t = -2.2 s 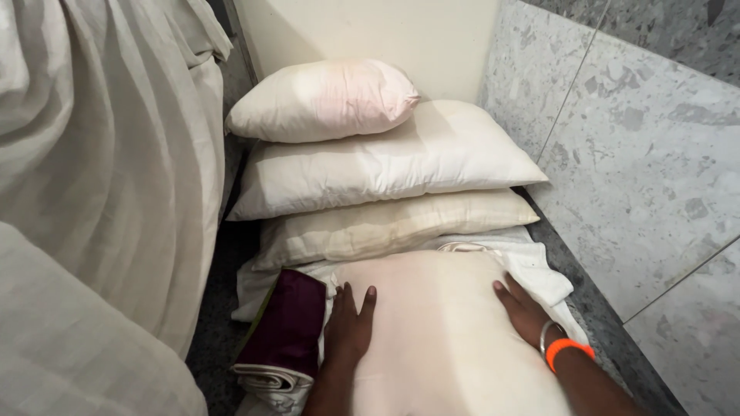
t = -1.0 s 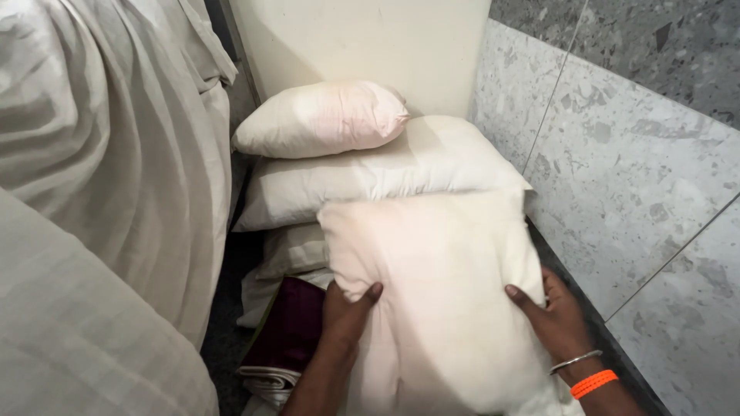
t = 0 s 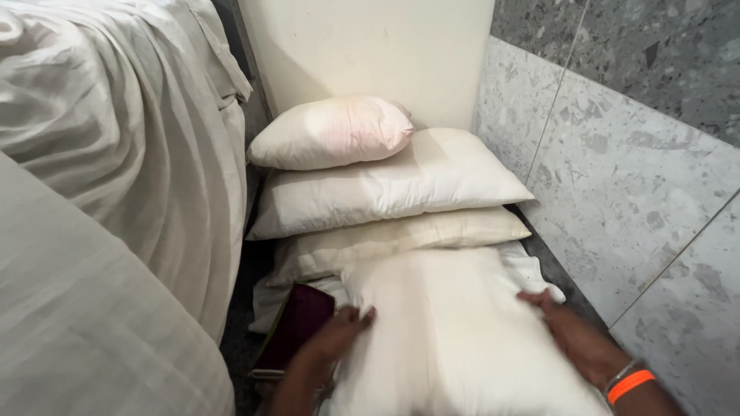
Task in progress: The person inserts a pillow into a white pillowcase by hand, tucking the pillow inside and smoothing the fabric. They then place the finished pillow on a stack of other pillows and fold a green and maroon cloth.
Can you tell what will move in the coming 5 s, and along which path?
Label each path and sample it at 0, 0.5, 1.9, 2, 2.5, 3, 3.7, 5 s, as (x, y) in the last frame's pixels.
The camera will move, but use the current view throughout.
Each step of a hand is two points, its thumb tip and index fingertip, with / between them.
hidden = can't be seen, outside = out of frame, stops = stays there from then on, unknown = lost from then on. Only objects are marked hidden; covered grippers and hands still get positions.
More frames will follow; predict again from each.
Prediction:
square white pillow: (449, 335) (443, 331) (440, 334) (438, 336) (438, 330) (453, 288) (460, 78) (447, 151)
left hand: (375, 312)/(357, 312) (449, 355)/(435, 319) (392, 316)/(351, 307) (387, 315)/(344, 318) (395, 326)/(365, 327) (387, 271)/(374, 275) (392, 35)/(366, 56) (403, 102)/(408, 79)
right hand: (552, 287)/(519, 296) (447, 361)/(439, 323) (502, 315)/(522, 299) (509, 315)/(537, 305) (501, 334)/(522, 308) (534, 286)/(553, 259) (532, 45)/(565, 8) (471, 103)/(480, 94)

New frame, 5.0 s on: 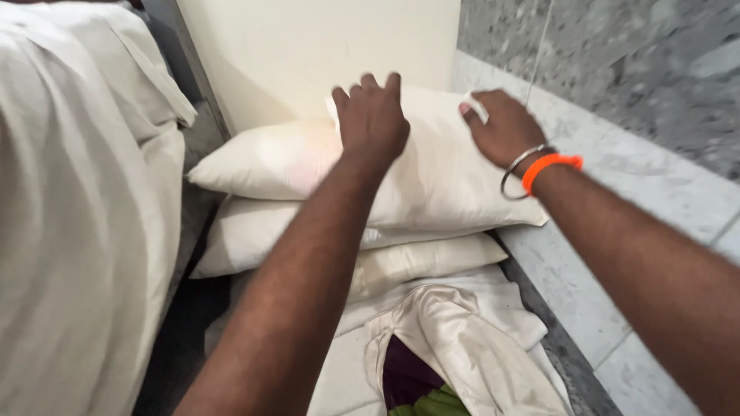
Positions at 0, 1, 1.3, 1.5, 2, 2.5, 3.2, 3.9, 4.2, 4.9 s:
green and maroon cushion cover with cream back: (451, 370) (455, 376) (453, 366) (453, 370) (457, 370) (443, 360) (425, 362) (421, 368) (429, 369) (415, 375)
left hand: (383, 108)/(389, 80) outside/(416, 374) outside/(423, 400) outside/(424, 403) outside/(414, 393) (404, 400)/(393, 374) (395, 368)/(392, 342) (379, 347)/(373, 345) (375, 343)/(368, 335) (342, 317)/(351, 328)
right hand: (462, 107)/(472, 96) outside/(451, 376) outside/(449, 399) outside/(449, 405) outside/(459, 407) (447, 389)/(432, 364) (433, 362)/(431, 333) (422, 372)/(427, 340) (458, 342)/(458, 346) (452, 394)/(448, 368)

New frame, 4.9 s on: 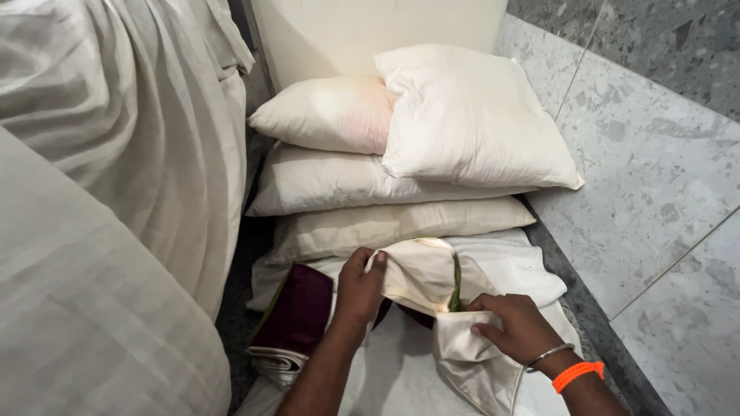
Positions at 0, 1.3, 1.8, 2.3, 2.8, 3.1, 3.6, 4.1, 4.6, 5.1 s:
green and maroon cushion cover with cream back: (445, 306) (441, 297) (452, 308) (455, 330) (462, 328) (464, 329) (459, 320) (464, 284) (424, 320) (418, 323)
left hand: (383, 253)/(389, 264) (399, 286)/(379, 250) (365, 260)/(371, 250) (405, 291)/(401, 290) (416, 327)/(393, 317) (403, 350)/(393, 340) (371, 316)/(367, 310) (330, 242)/(337, 232) (370, 257)/(375, 243) (394, 267)/(398, 260)
right hand: (474, 330)/(470, 309) (489, 302)/(483, 280) (507, 314)/(496, 305) (546, 269)/(536, 270) (557, 259)/(551, 257) (553, 259)/(547, 257) (574, 255)/(568, 253) (614, 249)/(601, 246) (469, 332)/(462, 318) (457, 341)/(440, 317)

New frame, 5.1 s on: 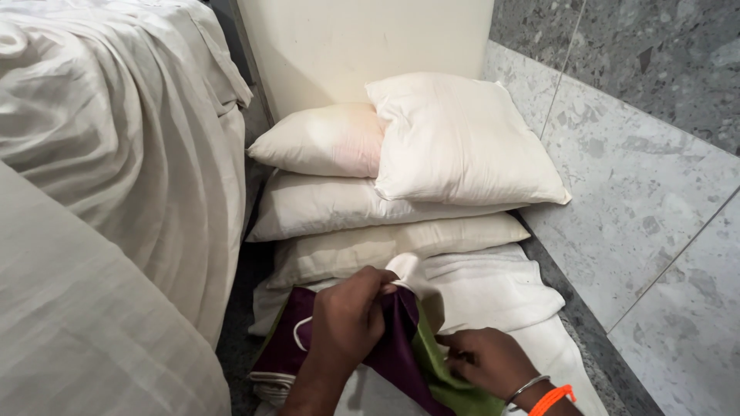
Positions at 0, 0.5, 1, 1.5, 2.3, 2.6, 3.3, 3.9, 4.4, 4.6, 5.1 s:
green and maroon cushion cover with cream back: (414, 341) (413, 340) (423, 332) (425, 329) (422, 336) (422, 332) (437, 332) (465, 270) (484, 245) (473, 302) (438, 347)
left hand: (386, 286)/(389, 280) (376, 285)/(384, 272) (325, 264)/(331, 254) (338, 266)/(342, 257) (352, 273)/(356, 264) (353, 274)/(356, 267) (366, 288)/(367, 278) (310, 216)/(311, 215) (284, 184)/(287, 193) (297, 211)/(295, 223) (335, 288)/(323, 272)
right hand: (455, 359)/(437, 335) (457, 364)/(443, 349) (503, 307)/(493, 292) (542, 278)/(534, 279) (496, 311)/(512, 317) (538, 270)/(525, 270) (551, 254)/(540, 244) (618, 172)/(610, 169) (690, 148)/(689, 136) (635, 177)/(631, 174) (522, 252)/(526, 242)

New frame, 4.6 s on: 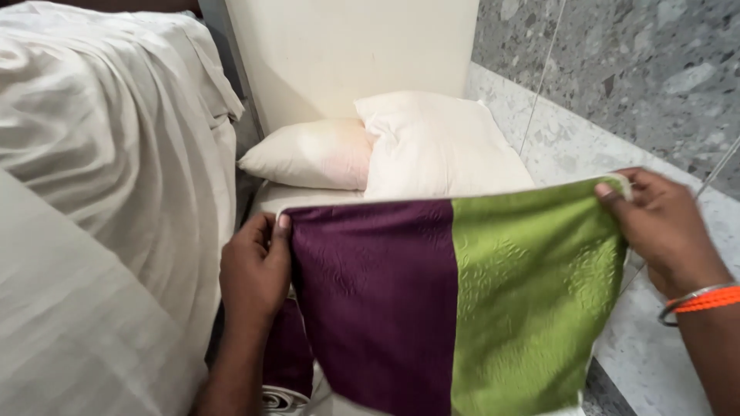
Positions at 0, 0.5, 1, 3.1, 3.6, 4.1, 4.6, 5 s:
green and maroon cushion cover with cream back: (453, 303) (422, 350) (418, 354) (420, 353) (417, 353) (420, 353) (423, 328) (417, 314)
left hand: (286, 216)/(283, 228) (322, 293)/(311, 277) (347, 391)/(330, 380) unknown
right hand: (600, 187)/(597, 183) (502, 258)/(507, 248) (506, 376)/(522, 377) outside/(543, 414) (554, 414)/(535, 395) (544, 382)/(543, 380) (525, 310)/(526, 317) (503, 280)/(509, 292)

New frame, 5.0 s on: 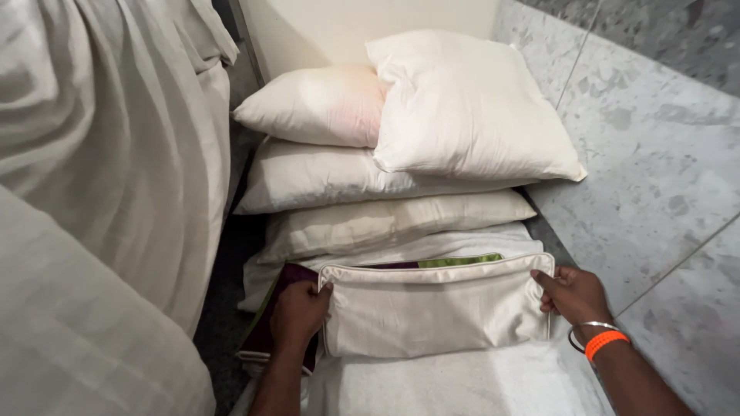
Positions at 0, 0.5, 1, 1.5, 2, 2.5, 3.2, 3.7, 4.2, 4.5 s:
green and maroon cushion cover with cream back: (435, 310) (425, 306) (426, 306) (428, 308) (434, 340) (427, 335) (430, 334) (437, 333) (433, 328) (431, 329)
left hand: (331, 286)/(320, 303) (334, 294)/(323, 288) (340, 322)/(322, 317) (334, 336)/(325, 321) (339, 356)/(320, 338) (391, 317)/(372, 287) (355, 307)/(340, 286) (347, 292)/(339, 287) (346, 293)/(337, 281) (398, 315)/(382, 287)
right hand: (535, 274)/(540, 288) (508, 282)/(516, 263) (518, 300)/(528, 309) (523, 310)/(529, 315) (536, 347)/(549, 351) (462, 312)/(475, 285) (487, 311)/(499, 285) (524, 303)/(523, 294) (521, 305)/(525, 294) (463, 313)/(473, 280)

